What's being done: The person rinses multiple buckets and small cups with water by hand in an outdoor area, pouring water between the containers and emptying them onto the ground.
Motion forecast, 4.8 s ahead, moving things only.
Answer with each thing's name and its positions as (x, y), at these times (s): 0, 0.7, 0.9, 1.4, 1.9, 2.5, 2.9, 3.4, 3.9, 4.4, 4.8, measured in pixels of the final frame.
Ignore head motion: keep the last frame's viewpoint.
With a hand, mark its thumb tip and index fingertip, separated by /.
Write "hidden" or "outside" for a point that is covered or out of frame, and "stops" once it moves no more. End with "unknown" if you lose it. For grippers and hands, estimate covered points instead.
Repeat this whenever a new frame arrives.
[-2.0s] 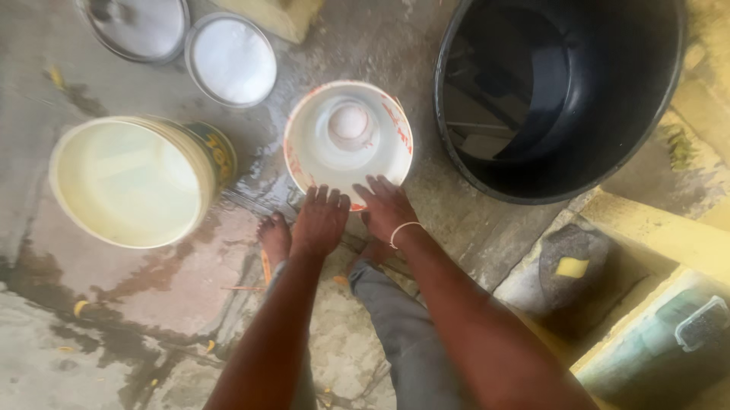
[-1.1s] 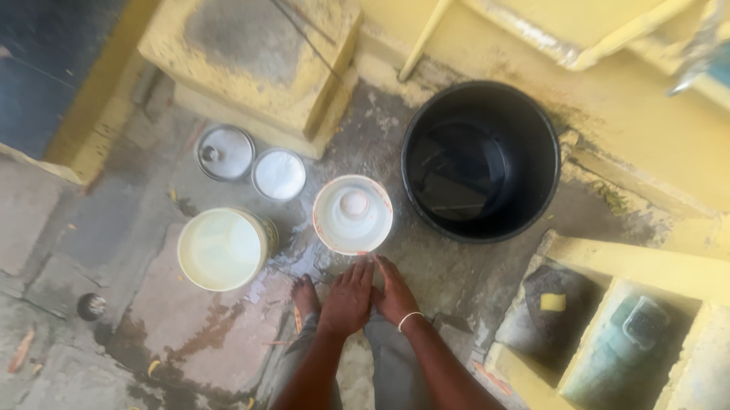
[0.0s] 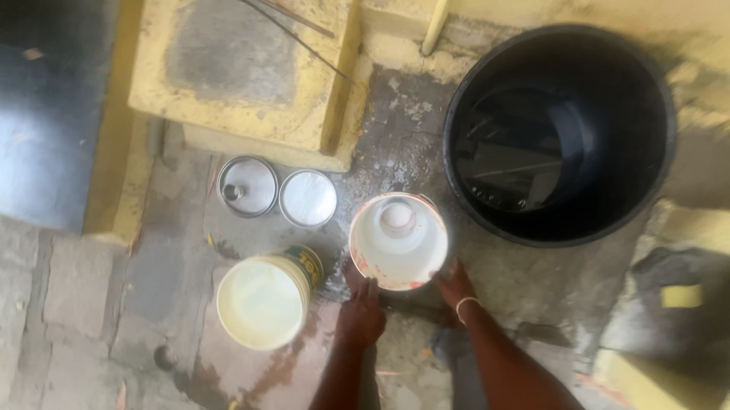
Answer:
white bucket with red paint stains: (397, 241) (400, 262) (424, 265) (598, 364) outside outside outside outside (690, 388) outside (483, 408)
small white cup with green label: (397, 218) (393, 225) (411, 227) (565, 293) outside outside outside (702, 223) (536, 290) (448, 261) (446, 295)
left hand: (378, 311)/(371, 281) (345, 263)/(326, 224) (349, 252)/(338, 205) (484, 309)/(490, 242) outside outside (701, 284)/(711, 205) (705, 323)/(660, 228) outside/(490, 397) outside/(387, 407) outside/(343, 367)
right hand: (431, 273)/(458, 257) (464, 288)/(474, 284) (489, 302)/(508, 281) outside outside outside outside outside outside (491, 365)/(461, 299) (483, 344)/(473, 332)

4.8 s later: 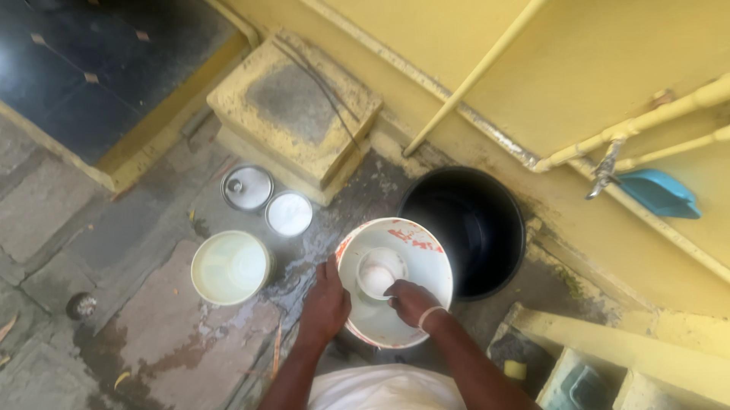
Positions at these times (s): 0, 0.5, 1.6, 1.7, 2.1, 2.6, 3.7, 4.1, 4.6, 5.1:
white bucket with red paint stains: (395, 282) (378, 275) (344, 230) (343, 229) (336, 230) stops
small white cup with green label: (380, 274) (386, 288) (366, 235) (366, 236) (366, 238) (381, 247) (534, 310) outside outside outside
left hand: (342, 292)/(332, 255) (334, 291)/(323, 259) (320, 261)/(305, 243) (319, 261)/(306, 242) (318, 255)/(297, 238) (369, 231)/(363, 223) (570, 317)/(593, 290) outside outside outside
right hand: (393, 300)/(389, 296) (399, 310)/(394, 304) (370, 245)/(368, 240) (368, 246)/(366, 240) (366, 245)/(364, 240) (391, 260)/(384, 253) (545, 356)/(562, 353) outside outside outside

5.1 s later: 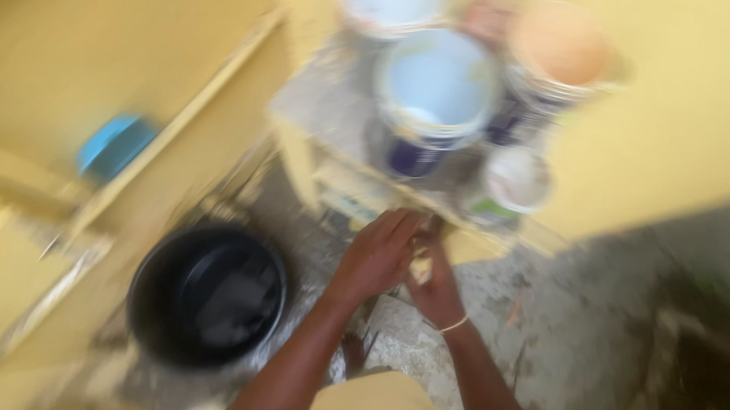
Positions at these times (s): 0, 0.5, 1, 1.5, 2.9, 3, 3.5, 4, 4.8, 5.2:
large black plastic tub: (208, 297) (208, 297) (208, 297) (207, 294) (231, 332) (226, 342) (210, 365) (207, 360) (205, 358) (199, 356)
left hand: (409, 246)/(422, 216) (236, 364)/(237, 350) (220, 358)/(217, 345) (237, 344)/(224, 350) outside outside outside outside outside outside
right hand: (401, 265)/(411, 234) (282, 356)/(283, 341) (265, 333)/(267, 328) (279, 270)/(272, 258) (198, 242)/(205, 231) (185, 252)/(191, 240) (115, 317)/(111, 300) (80, 361)/(74, 345) (61, 375)/(53, 357) (50, 380)/(35, 359)

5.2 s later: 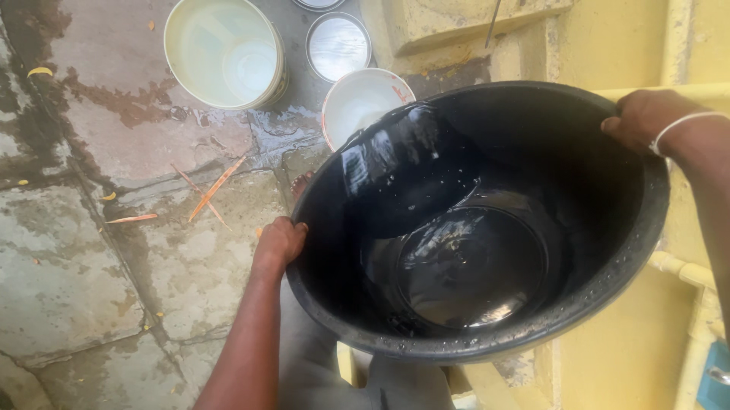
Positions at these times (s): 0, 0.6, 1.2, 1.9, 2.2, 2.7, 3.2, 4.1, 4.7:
large black plastic tub: (476, 225) (506, 211) (518, 188) (456, 253) (438, 252) (464, 222) (487, 216) (497, 243) (497, 243)
left hand: (303, 223)/(291, 230) (323, 236)/(309, 241) (340, 253)/(335, 260) (295, 191)/(280, 189) (379, 163)/(363, 145) (416, 152)/(424, 138) (441, 175)/(459, 151) outside outside
right hand: (606, 123)/(635, 126) (624, 39)/(658, 34) outside (612, 214)/(619, 209) (508, 334)/(519, 342) (489, 305)/(494, 305) (470, 296)/(487, 289) outside outside

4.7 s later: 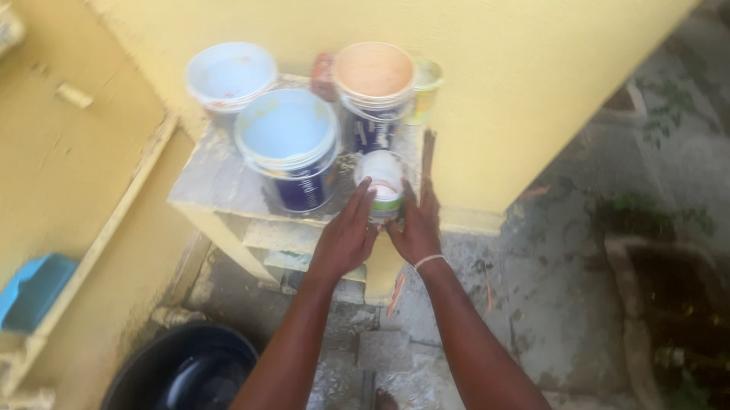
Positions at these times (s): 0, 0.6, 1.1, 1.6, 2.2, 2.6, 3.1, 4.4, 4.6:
small white cup with green label: (380, 182) (358, 236) outside outside outside outside outside outside outside
left hand: (375, 228)/(373, 191) (347, 285)/(353, 270) outside outside outside outside outside outside outside
right hand: (389, 222)/(407, 176) (365, 279)/(371, 261) outside outside outside outside outside outside outside

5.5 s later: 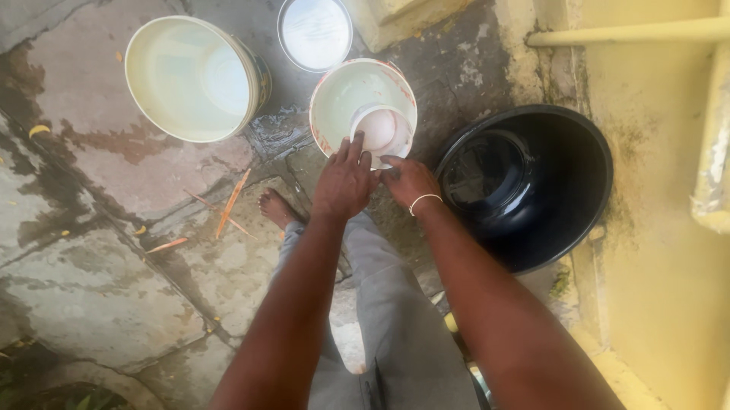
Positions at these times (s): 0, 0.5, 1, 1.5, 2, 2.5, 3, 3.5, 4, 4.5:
small white cup with green label: (380, 134) (374, 137) (363, 132) (358, 160) (359, 101) (368, 105) (366, 102) (367, 122) (349, 173) (176, 219)
left hand: (379, 172)/(365, 156) (372, 177)/(360, 166) (363, 176)/(353, 169) (343, 201)/(347, 186) (356, 137)/(353, 118) (361, 118)/(354, 111) (357, 128)/(350, 105) (350, 153)/(348, 138) (323, 229)/(321, 201) (154, 289)/(132, 258)
right hand: (383, 175)/(383, 159) (380, 176)/(382, 161) (372, 176)/(381, 155) (370, 198)/(379, 183) (366, 128)/(372, 112) (365, 109)/(368, 96) (363, 108)/(366, 99) (374, 156)/(379, 147) (366, 223)/(375, 207) (226, 266)/(231, 251)

